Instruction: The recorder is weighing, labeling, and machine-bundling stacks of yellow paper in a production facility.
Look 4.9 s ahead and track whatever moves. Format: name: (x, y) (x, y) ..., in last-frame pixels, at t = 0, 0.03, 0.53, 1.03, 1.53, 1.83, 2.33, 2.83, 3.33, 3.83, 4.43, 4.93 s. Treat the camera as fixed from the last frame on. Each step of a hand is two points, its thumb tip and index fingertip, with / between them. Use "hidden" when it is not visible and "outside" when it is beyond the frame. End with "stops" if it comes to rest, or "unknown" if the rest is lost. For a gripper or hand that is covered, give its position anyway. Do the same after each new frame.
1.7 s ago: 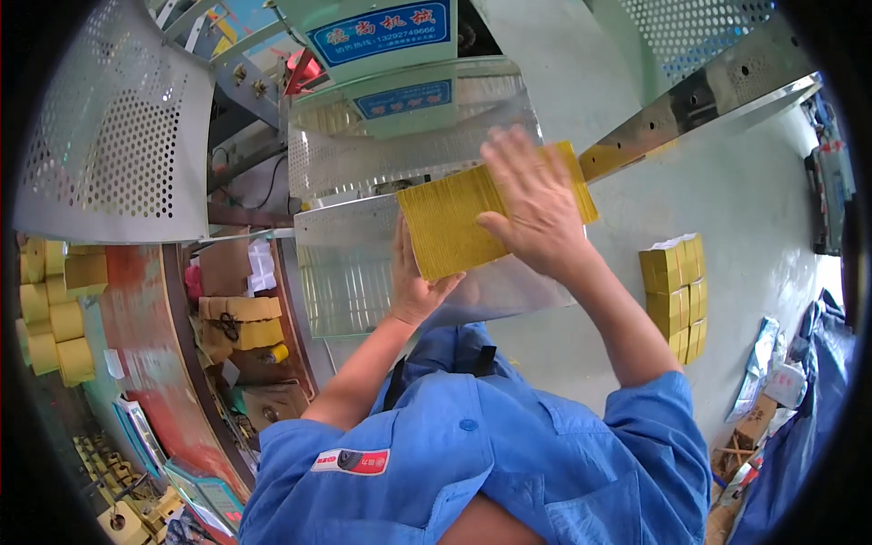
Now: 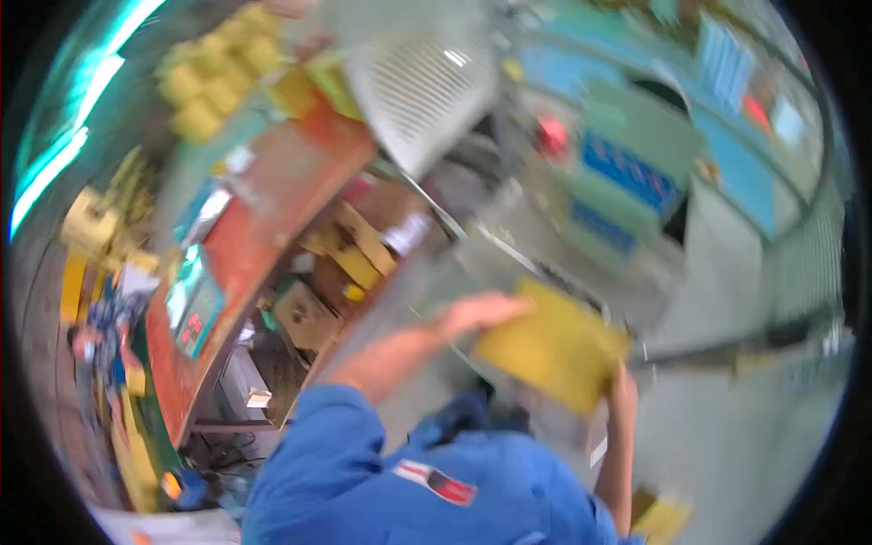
stack of yellow paper: (553, 345) (554, 348) (554, 347) (547, 342) (587, 297) (584, 294) (587, 294) (592, 296) (594, 295) (523, 330) (529, 344) (501, 333)
left hand: (508, 305)/(511, 309) (507, 307)/(516, 306) (507, 310)/(518, 302) (494, 297)/(517, 304) (546, 249)/(563, 259) (535, 254)/(547, 252) (547, 266)/(554, 258) (561, 269)/(561, 266) (565, 268)/(567, 264) (471, 311)/(477, 313) (472, 312)/(472, 315) (460, 291)/(470, 300)
right hand: (617, 354)/(598, 359) (630, 358)/(603, 363) (611, 368)/(611, 354) (613, 365)/(607, 348) (638, 325)/(639, 306) (638, 326)/(635, 311) (639, 321)/(631, 306) (642, 319)/(629, 309) (644, 320)/(640, 316) (586, 351)/(580, 339) (590, 363)/(582, 353) (558, 355)/(555, 356)

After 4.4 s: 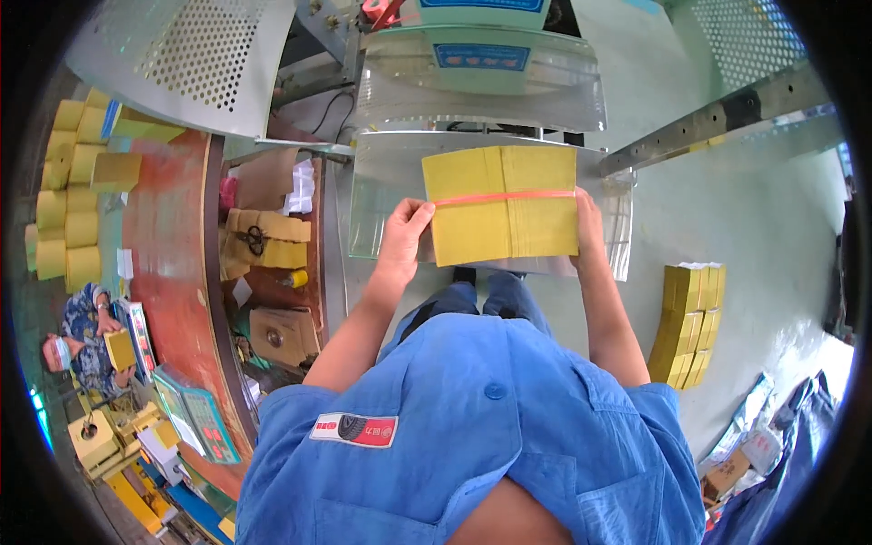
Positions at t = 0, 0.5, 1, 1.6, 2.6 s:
stack of yellow paper: (503, 204) (468, 210) (593, 365) (679, 371) (720, 297)
left hand: (427, 206)/(429, 210) (401, 194)/(416, 196) (602, 304)/(595, 305) (708, 327)/(693, 337) (734, 279)/(724, 273)
right hand: (574, 192)/(559, 186) (535, 200)/(533, 202) (631, 384)/(629, 373) (681, 393)/(677, 385) (721, 318)/(718, 312)

